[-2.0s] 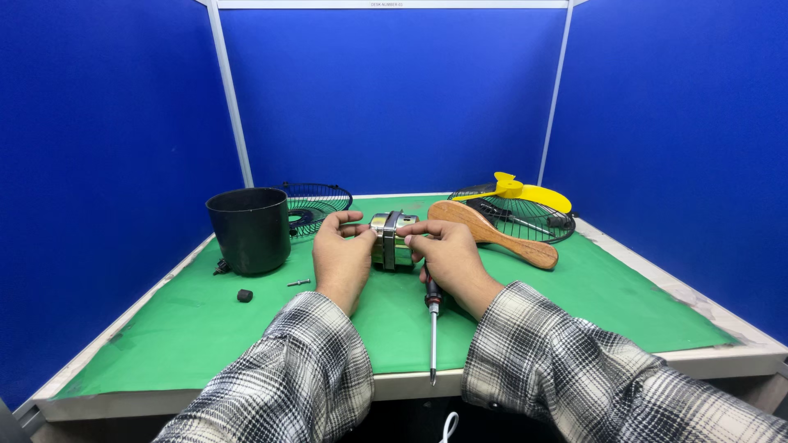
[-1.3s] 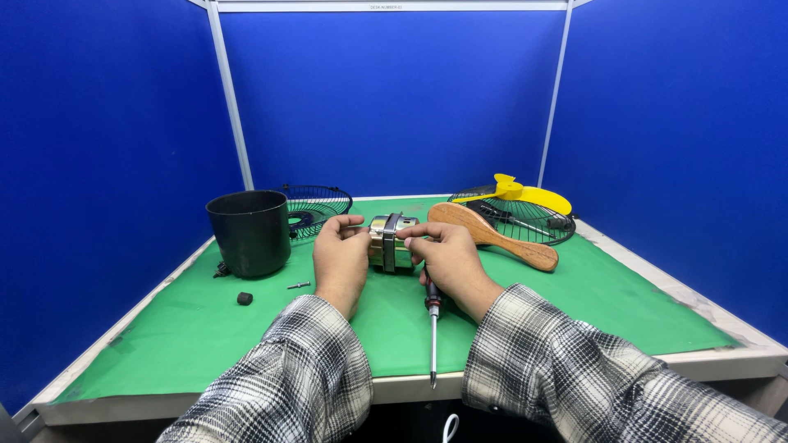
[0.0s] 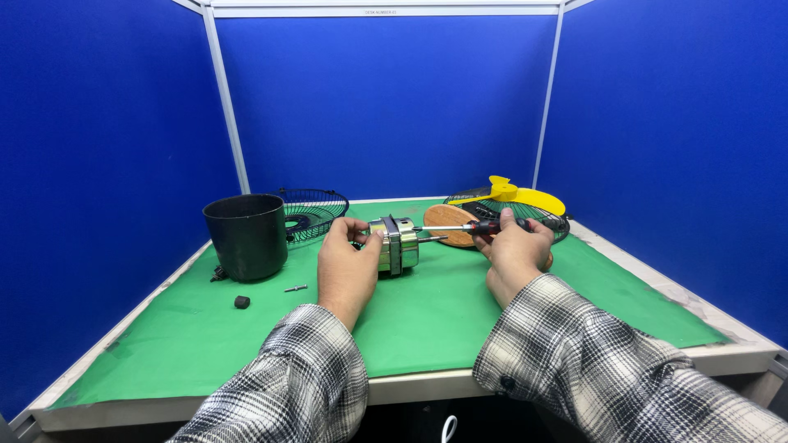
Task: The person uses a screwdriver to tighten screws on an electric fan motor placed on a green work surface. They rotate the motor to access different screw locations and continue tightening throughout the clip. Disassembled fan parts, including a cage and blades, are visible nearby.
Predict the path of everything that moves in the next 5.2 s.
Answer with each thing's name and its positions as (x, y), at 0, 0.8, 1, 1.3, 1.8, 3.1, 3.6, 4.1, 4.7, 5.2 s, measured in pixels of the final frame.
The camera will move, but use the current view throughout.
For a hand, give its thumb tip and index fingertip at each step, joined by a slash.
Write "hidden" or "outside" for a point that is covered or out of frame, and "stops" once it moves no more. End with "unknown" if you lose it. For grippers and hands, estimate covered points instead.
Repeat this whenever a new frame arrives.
right hand: (509, 212)/(526, 221) (497, 210)/(521, 216) (497, 210)/(521, 216) (497, 210)/(520, 218) (499, 210)/(520, 218) (490, 221)/(512, 212) (487, 213)/(511, 213) stops

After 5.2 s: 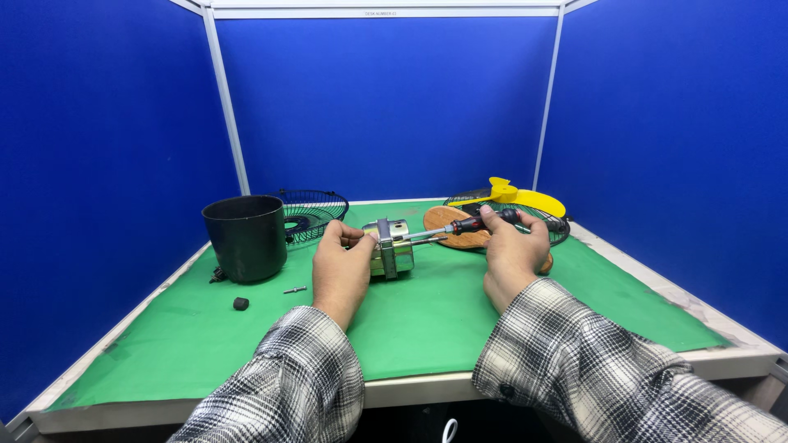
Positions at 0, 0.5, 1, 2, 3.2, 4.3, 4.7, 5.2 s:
left hand: (372, 237)/(360, 239) (372, 238)/(356, 241) (382, 246)/(361, 238) (393, 257)/(360, 238) (400, 260)/(363, 230) (398, 268)/(366, 233) stops
right hand: (484, 211)/(512, 215) (497, 224)/(513, 208) (500, 222)/(517, 213) (496, 209)/(521, 209) (491, 213)/(517, 212) (493, 204)/(520, 207) (483, 206)/(520, 206) (482, 206)/(521, 207)

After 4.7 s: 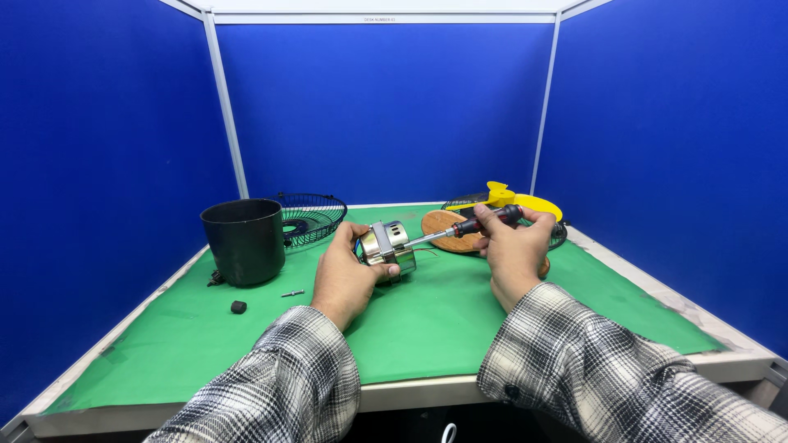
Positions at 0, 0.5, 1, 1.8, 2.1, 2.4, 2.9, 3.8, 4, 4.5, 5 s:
left hand: (399, 271)/(367, 236) (399, 273)/(367, 236) (398, 267)/(366, 233) (400, 271)/(368, 235) (401, 271)/(369, 235) (400, 272)/(368, 237) (399, 271)/(367, 237) (379, 253)/(370, 231) (377, 250)/(369, 230) (382, 252)/(366, 233) (401, 267)/(369, 232)

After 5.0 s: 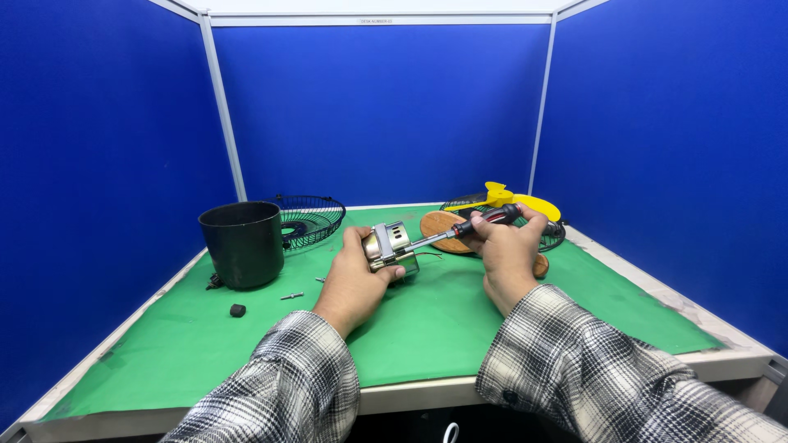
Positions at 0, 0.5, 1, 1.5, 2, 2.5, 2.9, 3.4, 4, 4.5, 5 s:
black and red handled screwdriver: (459, 230) (459, 225) (459, 228) (477, 270) (464, 296) (459, 293) (460, 290) (467, 298) (466, 300) (462, 302) (476, 309)
long silver screw: (320, 281) (320, 281) (320, 281) hidden hidden hidden hidden (402, 244) (403, 258) stops
left hand: (400, 269)/(367, 234) (397, 267)/(367, 236) (410, 278)/(368, 228) (400, 250)/(368, 244) (370, 220)/(361, 245) (353, 248)/(354, 231) (320, 281)/(322, 271) (384, 248)/(391, 238) (399, 264)/(396, 257) stops
right hand: (477, 218)/(513, 206) (475, 207)/(515, 201) (471, 208)/(516, 205) (478, 238)/(479, 239) (419, 250)/(424, 259) (437, 244)/(438, 252) (440, 245)/(438, 251) (418, 247)/(412, 265) (416, 256)/(422, 265) (416, 254)/(418, 260) (419, 247)/(423, 262)

